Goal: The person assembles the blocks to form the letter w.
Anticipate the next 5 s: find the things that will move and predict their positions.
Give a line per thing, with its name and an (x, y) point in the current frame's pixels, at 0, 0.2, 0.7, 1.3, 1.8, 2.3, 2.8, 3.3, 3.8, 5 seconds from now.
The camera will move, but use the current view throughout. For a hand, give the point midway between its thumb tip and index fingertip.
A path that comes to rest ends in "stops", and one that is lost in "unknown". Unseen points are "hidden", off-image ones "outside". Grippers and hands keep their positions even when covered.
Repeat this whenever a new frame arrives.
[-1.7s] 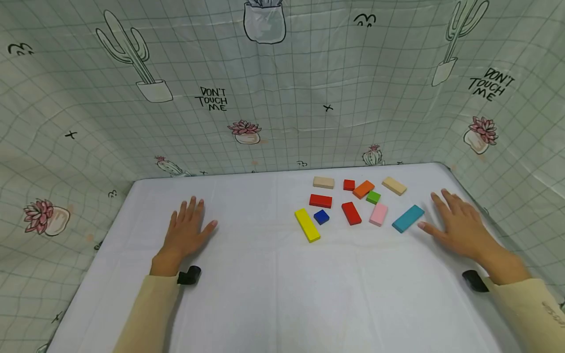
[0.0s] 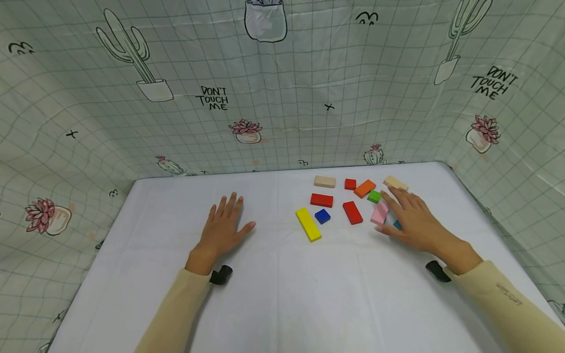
long yellow block: (308, 225) (308, 225) (308, 225) (308, 225) (308, 225) (308, 225) (308, 225) (308, 225) (310, 224) (287, 221)
right hand: (380, 211) (377, 211) (370, 212) (364, 212) (359, 211) (356, 212) (353, 213) (351, 213) stops

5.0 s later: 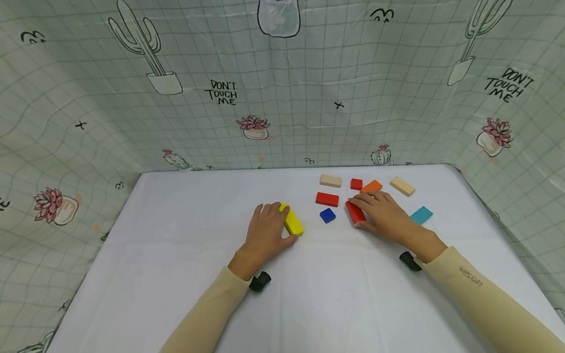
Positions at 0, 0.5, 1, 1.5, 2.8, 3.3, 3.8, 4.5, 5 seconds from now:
long yellow block: (292, 220) (268, 219) (248, 221) (235, 224) stops
red rectangular block: (355, 212) (355, 210) (357, 210) (360, 208) (349, 205) (332, 201) (314, 201) (284, 201) (261, 199)
left hand: (295, 221) (271, 220) (251, 222) (238, 225) stops
right hand: (354, 213) (353, 212) (356, 211) (358, 209) (349, 206) (332, 202) (313, 201) (284, 201) (262, 200)

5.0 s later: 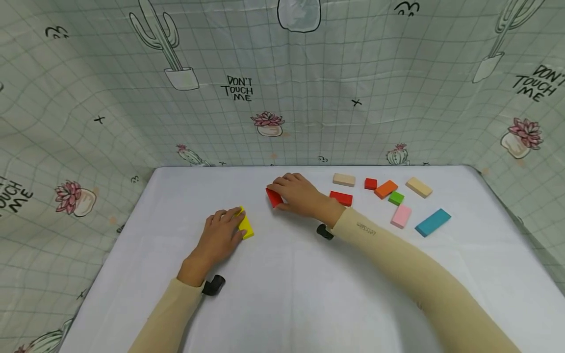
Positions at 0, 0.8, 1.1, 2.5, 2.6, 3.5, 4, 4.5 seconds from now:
red rectangular block: (274, 197) (253, 192) (250, 193) (243, 197) (242, 197) (235, 200) stops
right hand: (274, 198) (253, 194) (250, 194) (246, 197) (245, 196) (238, 196) (236, 197) (244, 197)

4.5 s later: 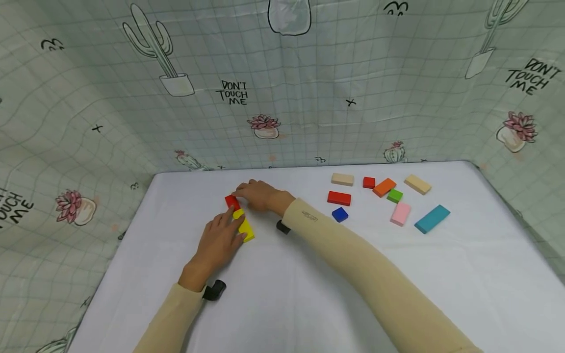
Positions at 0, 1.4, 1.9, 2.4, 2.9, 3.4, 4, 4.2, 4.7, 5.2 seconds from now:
small blue square block: (340, 214) (340, 214) (340, 215) (341, 216) (334, 220) (307, 233) (279, 240) (275, 241) (264, 243) (260, 242)
right hand: (243, 200) (341, 211) (344, 217) (343, 217) (336, 220) (311, 232) (283, 239) (279, 240) (268, 240) (264, 239)

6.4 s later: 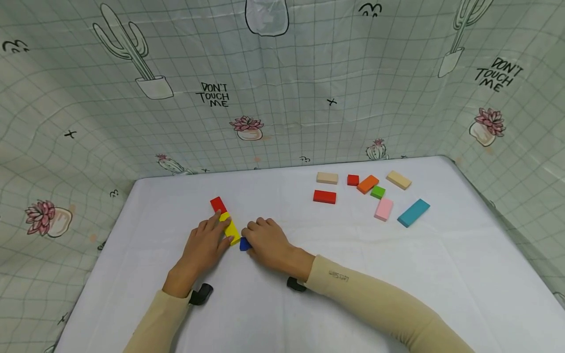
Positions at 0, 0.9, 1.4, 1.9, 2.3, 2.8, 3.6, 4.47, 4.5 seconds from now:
right hand: (249, 241) (291, 220) (307, 214) (320, 204) (326, 199) (324, 198) (328, 197) (320, 207) (320, 207)

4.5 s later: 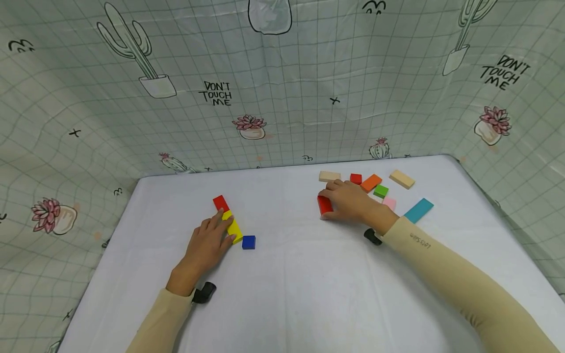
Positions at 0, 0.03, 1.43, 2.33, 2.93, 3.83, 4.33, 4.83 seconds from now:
red rectangular block: (325, 205) (325, 205) (275, 219) (262, 225) stops
right hand: (323, 206) (323, 206) (276, 219) (265, 225) (265, 227) (270, 224) (297, 211) (331, 203)

